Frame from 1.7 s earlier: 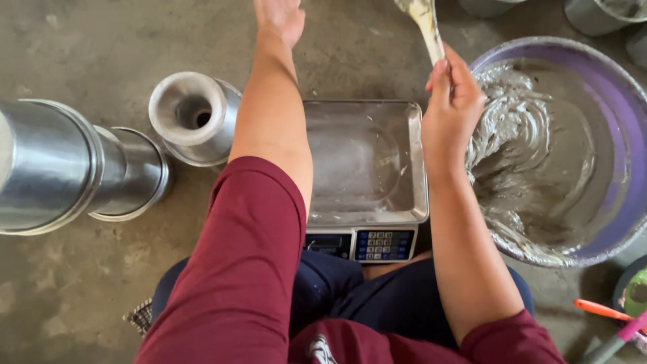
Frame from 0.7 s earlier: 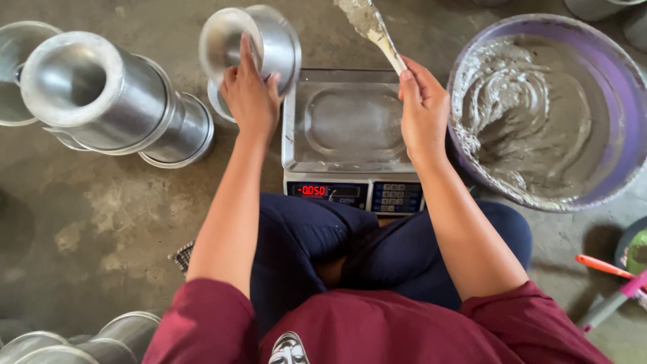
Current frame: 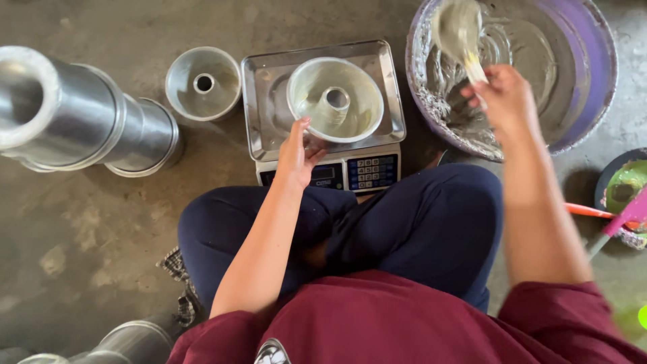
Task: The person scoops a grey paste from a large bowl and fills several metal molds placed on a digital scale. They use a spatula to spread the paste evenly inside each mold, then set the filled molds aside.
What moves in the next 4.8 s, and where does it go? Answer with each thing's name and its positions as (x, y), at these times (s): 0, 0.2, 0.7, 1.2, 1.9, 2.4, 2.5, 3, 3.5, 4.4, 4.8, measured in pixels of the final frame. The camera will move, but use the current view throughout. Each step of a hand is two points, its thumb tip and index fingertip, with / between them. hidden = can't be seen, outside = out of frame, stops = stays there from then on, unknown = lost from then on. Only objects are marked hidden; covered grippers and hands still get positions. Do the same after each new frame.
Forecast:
cream plastic spatula: (467, 53) (511, 85) (466, 80) (466, 112) (499, 96) (469, 59) (486, 41) (478, 41) (543, 34) (465, 73) (481, 44)
metal ring mold: (336, 100) (373, 101) (385, 107) (383, 109) (367, 107) (383, 107) (401, 104) (436, 110) (423, 112) (396, 96) (423, 91)
left hand: (305, 118)/(312, 125) (329, 121)/(339, 122) (337, 119)/(347, 124) (335, 122)/(344, 124) (324, 122)/(335, 125) (339, 122)/(347, 122) (359, 118)/(362, 117) (390, 116)/(393, 115) (381, 124)/(386, 125) (359, 122)/(360, 117) (388, 117)/(387, 113)
right hand: (476, 83)/(476, 75) (527, 103)/(522, 101) (501, 90)/(485, 84) (489, 118)/(487, 115) (516, 102)/(516, 104) (475, 83)/(470, 81) (495, 70)/(496, 59) (568, 57)/(556, 59) (564, 66)/(571, 55) (476, 94)/(471, 93) (528, 51)/(527, 53)

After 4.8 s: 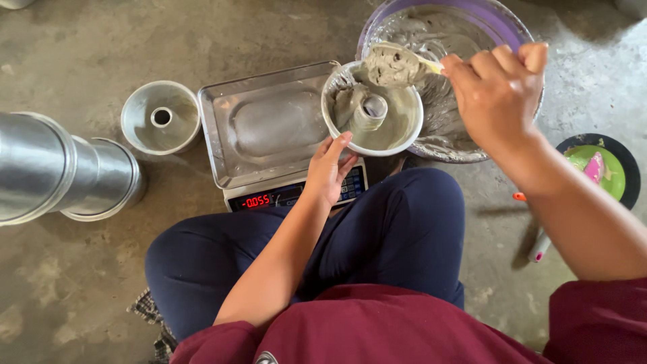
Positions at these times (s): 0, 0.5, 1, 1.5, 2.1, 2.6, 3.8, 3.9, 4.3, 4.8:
cream plastic spatula: (412, 65) (318, 89) (381, 51) (440, 61) (419, 114) (395, 96) (267, 136) (261, 121) (256, 107) (255, 149)
metal ring mold: (372, 109) (310, 114) (277, 123) (277, 123) (277, 123) (277, 123) (273, 132) (275, 130) (274, 127) (291, 138)
left hand: (345, 137)/(345, 132) (290, 149)/(292, 144) (296, 171)/(298, 171) (341, 168)/(338, 162) (328, 169)/(328, 164) (326, 174)/(327, 170) (259, 157)/(250, 147) (259, 158)/(253, 146) (262, 155)/(254, 142) (250, 135)/(252, 126)
right hand: (452, 68)/(452, 69) (365, 92)/(359, 89) (379, 69)/(373, 61) (462, 84)/(452, 64) (430, 124)/(432, 121) (413, 104)/(409, 96) (275, 117)/(277, 125) (266, 105)/(268, 112) (266, 95)/(266, 95) (259, 135)/(259, 129)

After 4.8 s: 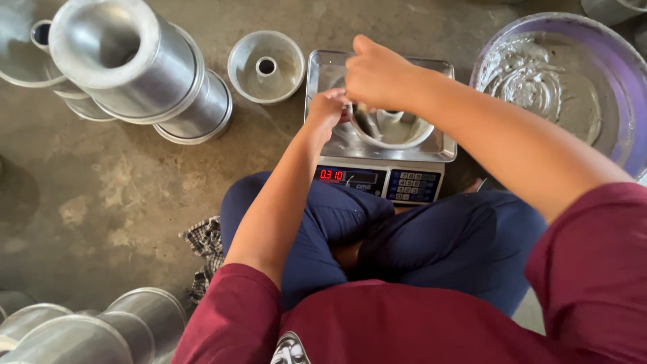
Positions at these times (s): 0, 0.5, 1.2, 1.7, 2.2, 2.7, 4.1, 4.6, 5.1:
cream plastic spatula: (366, 115) (388, 69) (373, 77) (387, 65) (398, 71) (398, 69) outside outside outside
metal ring mold: (390, 117) (393, 103) (388, 102) (380, 101) (380, 101) (375, 95) outside (358, 3) hidden
left hand: (347, 100)/(350, 92) (345, 110)/(351, 108) (338, 89)/(343, 81) (340, 124)/(333, 115) (347, 129)/(347, 125) (340, 115)/(334, 107) (350, 14)/(349, 9) outside/(350, 0) outside
right hand: (375, 104)/(378, 98) (405, 60)/(403, 46) (389, 75)/(385, 59) (410, 55)/(414, 48) (423, 66)/(425, 67) (421, 67)/(423, 68) outside outside outside

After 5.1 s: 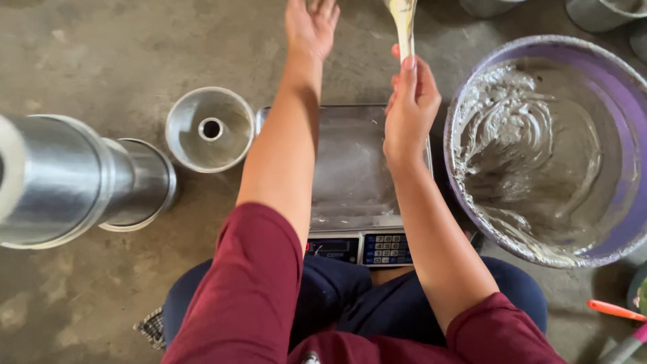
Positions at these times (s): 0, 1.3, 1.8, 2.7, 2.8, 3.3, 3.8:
cream plastic spatula: (403, 22) (384, 122) (569, 163) (531, 177) (537, 178) (497, 160) (578, 190)
metal ring mold: (210, 129) (329, 157) (402, 179) (405, 183) (406, 182) (410, 185) (492, 206)
left hand: outside (306, 198)/(310, 194) (365, 215)/(358, 200) (363, 212)/(368, 203) (364, 212)/(369, 202) (369, 218)/(368, 196) (454, 229)/(440, 206)
right hand: (411, 60)/(396, 52) (415, 179)/(388, 167) (587, 189)/(581, 175) (563, 187)/(557, 186) (562, 188)/(560, 191) (507, 183)/(499, 181) outside

